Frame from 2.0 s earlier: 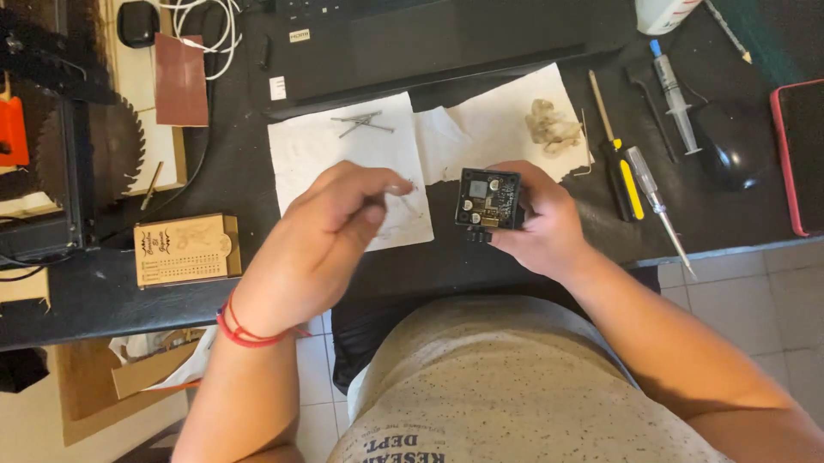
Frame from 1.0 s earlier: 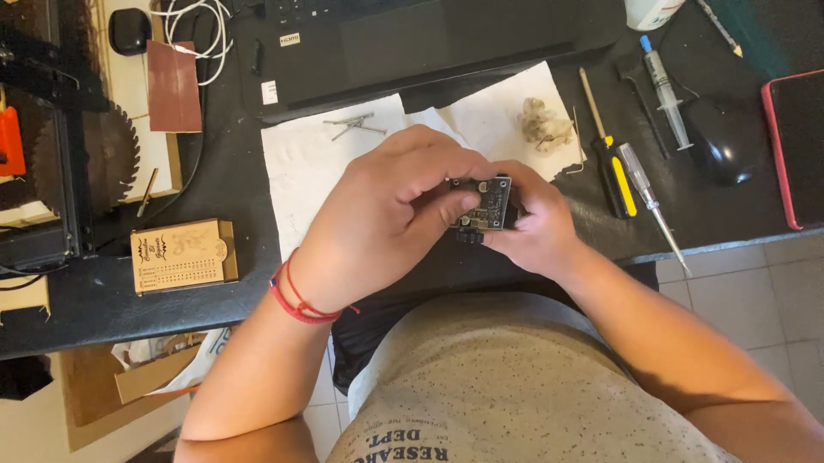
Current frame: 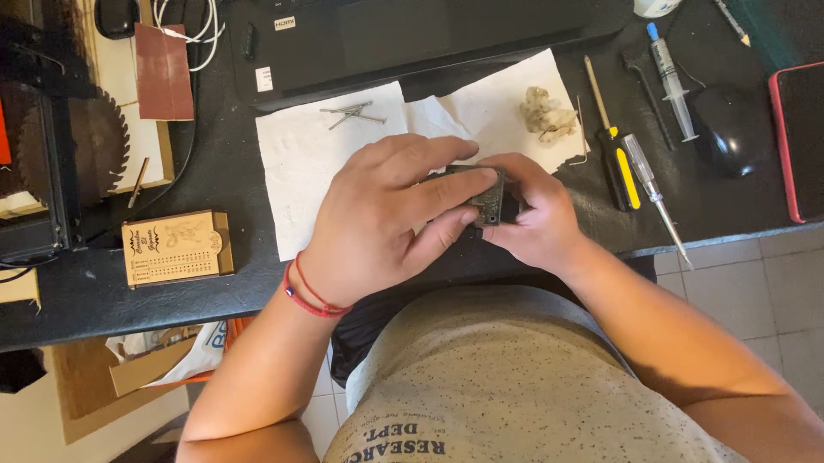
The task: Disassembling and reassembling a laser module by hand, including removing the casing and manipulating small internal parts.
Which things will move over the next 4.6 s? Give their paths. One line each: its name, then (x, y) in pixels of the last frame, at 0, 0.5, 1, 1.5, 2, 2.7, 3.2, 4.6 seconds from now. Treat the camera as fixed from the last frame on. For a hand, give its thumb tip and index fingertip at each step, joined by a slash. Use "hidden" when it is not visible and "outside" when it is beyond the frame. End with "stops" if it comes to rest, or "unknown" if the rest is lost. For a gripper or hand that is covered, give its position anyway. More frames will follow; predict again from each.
clear square cover plate: (484, 197) (487, 205) (500, 203) (500, 189) (487, 201) (489, 191) (480, 189) (479, 190)
long silver screw: (342, 120) (342, 120) (342, 120) (342, 120) (342, 120) (331, 119) (349, 116) (449, 155)
left hand: (467, 208)/(486, 181) (478, 236)/(497, 180) (491, 234)/(511, 174) (497, 230)/(525, 187) (492, 234)/(515, 188) (329, 116)/(338, 109) (336, 119)/(345, 113) (444, 153)/(477, 119)

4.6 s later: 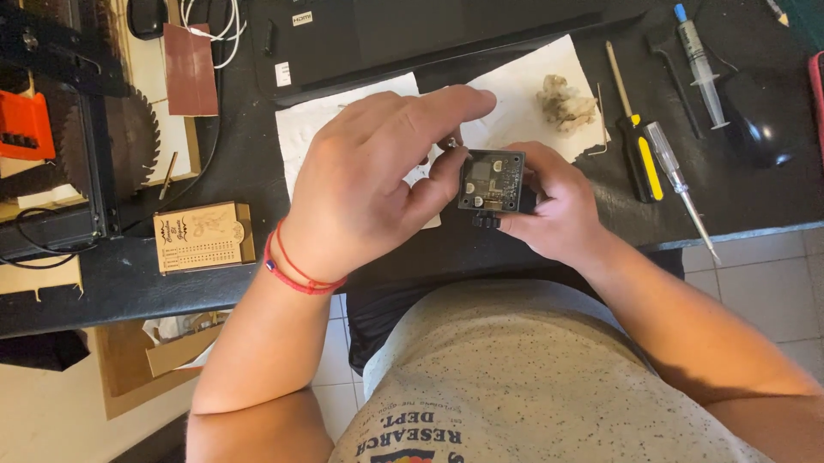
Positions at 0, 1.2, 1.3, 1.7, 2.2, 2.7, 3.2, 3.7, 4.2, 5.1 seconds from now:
long silver screw: (453, 143) (472, 150) (474, 149) (476, 145) (473, 146) stops
long silver screw: hidden hidden hidden (387, 116) (392, 117) (462, 190) (472, 197) hidden hidden hidden
left hand: (449, 141)/(479, 106) (419, 142)/(466, 151) (410, 136)/(459, 124) (366, 124)/(374, 128) (401, 124)/(408, 94) (440, 184)/(457, 178) (451, 189)/(470, 187) (448, 197)/(473, 195) (462, 193)/(476, 180) (446, 188)/(479, 187)

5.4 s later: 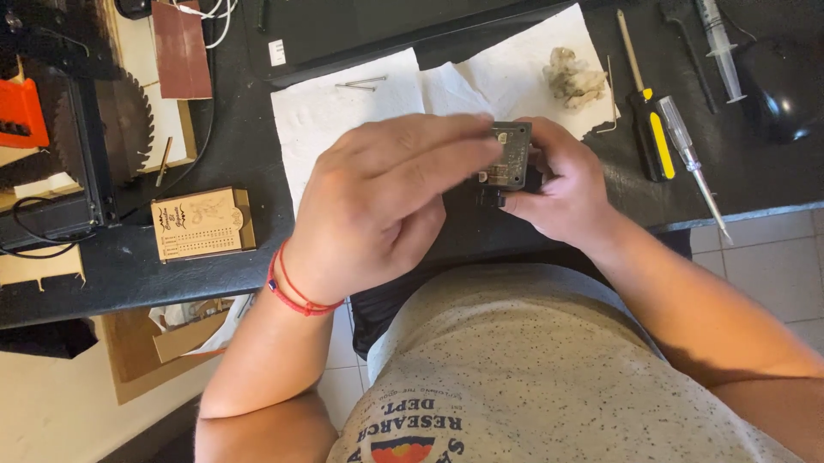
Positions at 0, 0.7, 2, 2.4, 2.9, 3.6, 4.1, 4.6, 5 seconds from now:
black laser module: (507, 159) (503, 150) (499, 155) (502, 157) (507, 161) (530, 160) (553, 158) (531, 163) (522, 141)
clear square cover plate: (506, 156) (500, 145) (497, 149) (502, 151) (507, 153) (534, 150) (564, 140) (540, 151) (524, 130)
long silver screw: (474, 124) (479, 118) hidden hidden hidden hidden hidden hidden (507, 103)
long silver screw: hidden (475, 167) (469, 168) hidden hidden hidden hidden hidden (496, 151)
long silver screw: (368, 80) (368, 80) (523, 116) (544, 114) hidden hidden hidden hidden hidden
left hand: (427, 170)/(489, 156) (346, 87)/(365, 76) (495, 104)/(514, 105) (511, 102)/(537, 100) (530, 88)/(556, 98) (543, 87)/(622, 74) (595, 76)/(712, 57) (657, 93)/(684, 94) (683, 3)/(774, 10)
right hand: (487, 196)/(502, 136) (492, 191)/(502, 134) (491, 193)/(502, 134) (491, 194)/(504, 130) (495, 198)/(509, 125) (506, 197)/(523, 150) (513, 200)/(532, 131) (511, 197)/(527, 136) (506, 199)/(529, 136)

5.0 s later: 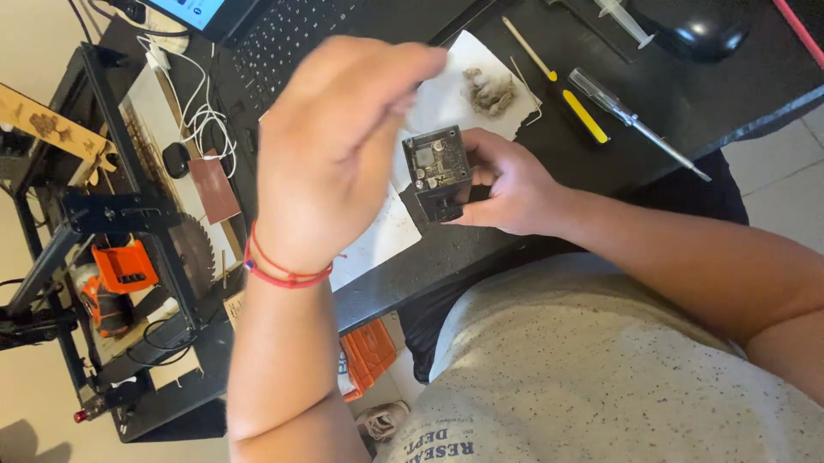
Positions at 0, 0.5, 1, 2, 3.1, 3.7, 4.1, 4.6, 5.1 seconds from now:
black laser module: (439, 167) (441, 160) (432, 174) (426, 191) (419, 184) (424, 177) (425, 188) (432, 189) (432, 188)
clear square cover plate: (436, 158) (439, 151) (429, 166) (425, 186) (416, 177) (421, 172) (422, 183) (429, 185) (430, 184)
long silver screw: (412, 144) (413, 133) (402, 149) hidden (390, 163) (396, 157) (396, 170) hidden hidden
long silver screw: (420, 184) (422, 174) (413, 191) (405, 211) (399, 201) (406, 195) hidden hidden hidden
long silver screw: hidden hidden hidden (414, 157) (427, 153) (433, 146) (433, 157) stops
long silver screw: (327, 161) (327, 161) (327, 161) (327, 161) (327, 161) (339, 156) (354, 227) (389, 213) (389, 214)
left hand: (384, 83)/(435, 66) (369, 197)/(358, 135) (371, 174)/(362, 135) (405, 151)/(408, 111) (275, 161)/(267, 128) (338, 161)/(338, 161) (340, 224)/(336, 218) (376, 210)/(381, 206) (373, 209)/(385, 212)
right hand: (446, 219)/(443, 161) (439, 215)/(438, 156) (435, 214)/(429, 159) (446, 216)/(427, 170) (444, 217)/(420, 159) (429, 218)/(423, 159) (440, 221)/(425, 168) stops

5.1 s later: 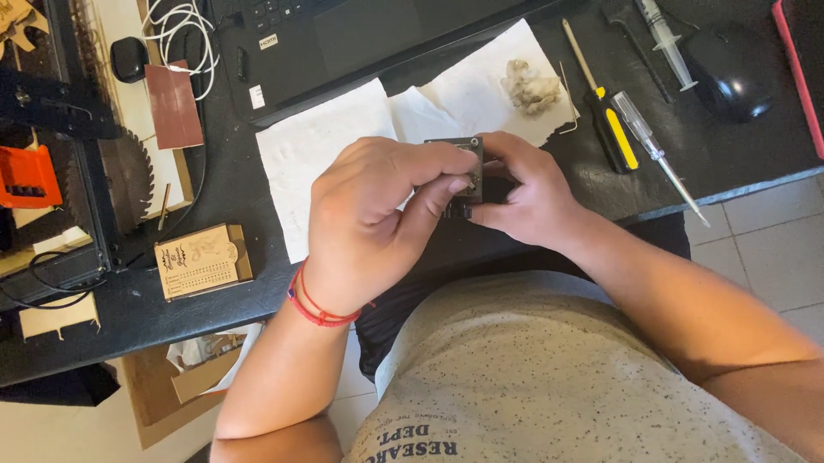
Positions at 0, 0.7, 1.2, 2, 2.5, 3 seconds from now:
black laser module: (463, 171) (460, 161) (489, 152) (489, 171) (453, 174) (457, 152)
clear square cover plate: (462, 166) (452, 152) (487, 146) (478, 161) (453, 170) (456, 151)
long silver screw: hidden (426, 149) hidden hidden (431, 146) (433, 127)
long silver screw: hidden hidden hidden hidden (428, 192) (434, 173)
long silver screw: (474, 141) (470, 148) hidden hidden (476, 146) (479, 125)
left hand: (449, 168)/(467, 175) (460, 183)/(486, 184) (483, 176)/(518, 188) (468, 210)/(504, 201) (466, 220)/(433, 107) (474, 196)/(492, 120)
right hand: (464, 208)/(466, 149) (471, 205)/(469, 156) (461, 207)/(476, 150) (460, 196)/(470, 152) (457, 206)/(471, 147) (460, 191)/(463, 135)

